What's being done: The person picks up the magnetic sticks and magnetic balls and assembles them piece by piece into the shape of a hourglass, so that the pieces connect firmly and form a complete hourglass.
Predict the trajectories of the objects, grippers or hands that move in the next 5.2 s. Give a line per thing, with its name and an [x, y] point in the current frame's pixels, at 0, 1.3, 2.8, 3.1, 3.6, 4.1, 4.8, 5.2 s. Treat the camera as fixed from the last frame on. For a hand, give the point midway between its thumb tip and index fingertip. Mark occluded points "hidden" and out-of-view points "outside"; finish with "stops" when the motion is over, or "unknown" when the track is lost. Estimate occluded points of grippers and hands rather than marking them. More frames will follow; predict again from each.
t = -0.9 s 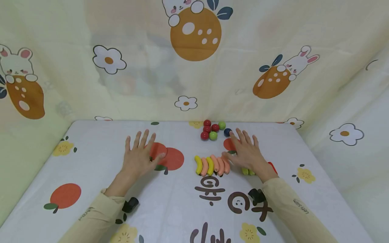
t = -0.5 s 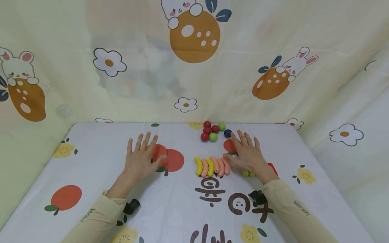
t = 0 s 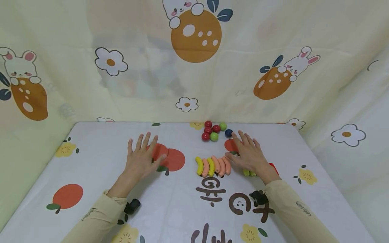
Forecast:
yellow curved magnetic stick: [201, 165] [201, 165] [201, 165] [200, 164] [196, 163] [192, 161] [188, 162] [183, 162]
left hand: [169, 145] [184, 152] [210, 161] [209, 161] [205, 159] [201, 157] [195, 156] [191, 156]

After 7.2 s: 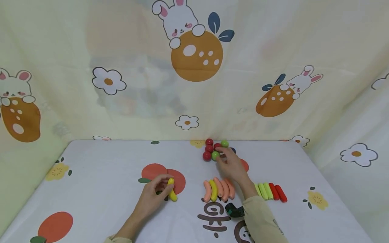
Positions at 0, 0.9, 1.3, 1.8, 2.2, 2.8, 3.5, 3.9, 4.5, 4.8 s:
green magnetic ball: [216, 156] [216, 156] [215, 156] [214, 156] [212, 156] [204, 159] [196, 164] [190, 168] [183, 175] [180, 177]
right hand: [222, 152] [221, 154] [221, 153] [219, 152] [216, 153] [209, 157] [201, 161] [195, 166] [187, 172] [185, 174]

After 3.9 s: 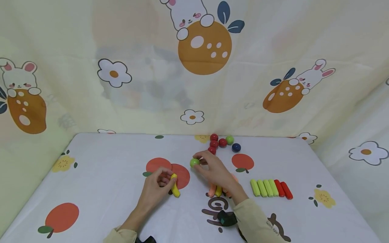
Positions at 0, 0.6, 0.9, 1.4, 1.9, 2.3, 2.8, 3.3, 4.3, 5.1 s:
yellow curved magnetic stick: [174, 186] [174, 188] [175, 191] [176, 192] [176, 191] [176, 194] [174, 196] [172, 194] stops
green magnetic ball: [194, 163] [187, 170] [185, 172] [184, 174] [183, 175] [180, 177] [177, 178] [176, 176] stops
right hand: [200, 161] [192, 167] [190, 169] [189, 171] [187, 173] [186, 175] [199, 171] [215, 169] [212, 176] [212, 175]

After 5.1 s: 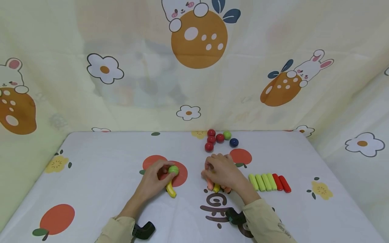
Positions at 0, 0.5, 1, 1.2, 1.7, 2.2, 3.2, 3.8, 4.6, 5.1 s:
yellow curved magnetic stick: [170, 189] [170, 189] [170, 189] [170, 189] [171, 190] [172, 191] [173, 193] [178, 197] [181, 199] [181, 199]
green magnetic ball: [174, 170] [173, 171] [173, 170] [174, 171] [173, 172] [173, 172] [174, 174] [175, 179] [174, 185] [174, 187]
pink curved magnetic stick: [208, 180] [204, 175] [202, 174] [202, 173] [198, 172] [194, 173] [188, 175] [185, 176] [183, 177] [182, 177]
left hand: [182, 168] [182, 169] [182, 169] [183, 169] [183, 169] [183, 170] [184, 172] [184, 174] stops
right hand: [210, 171] [207, 172] [205, 170] [204, 170] [200, 170] [196, 170] [190, 173] stops

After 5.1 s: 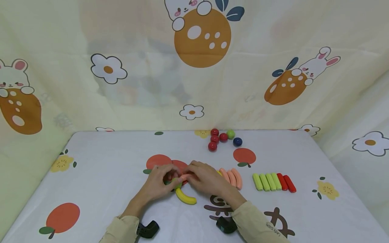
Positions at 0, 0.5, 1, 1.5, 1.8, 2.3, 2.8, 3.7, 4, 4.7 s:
green magnetic ball: [177, 186] [177, 186] [177, 192] [177, 192] [177, 192] [177, 192] [177, 193] [176, 194] [177, 192] [177, 190]
red magnetic ball: [213, 146] [213, 146] [213, 146] [213, 146] [214, 149] [215, 153] [220, 156] [216, 157] [214, 159] [209, 162]
right hand: [191, 174] [200, 165] [204, 161] [209, 157] [212, 152] [216, 151] [220, 157] [217, 158] [215, 159] [211, 162]

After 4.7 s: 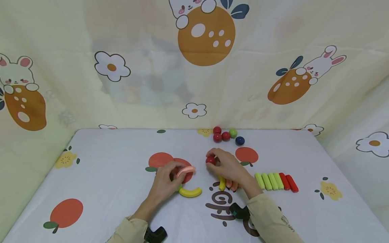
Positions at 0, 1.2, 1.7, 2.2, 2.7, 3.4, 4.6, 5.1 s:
red magnetic ball: [211, 161] [202, 167] [199, 169] [199, 169] [195, 167] stops
yellow curved magnetic stick: [222, 182] [222, 182] [222, 182] [222, 182] [222, 182] [223, 181] [208, 179] [205, 180]
right hand: [213, 160] [206, 165] [203, 168] [203, 167] [217, 162] [223, 171] [207, 170] [207, 171]

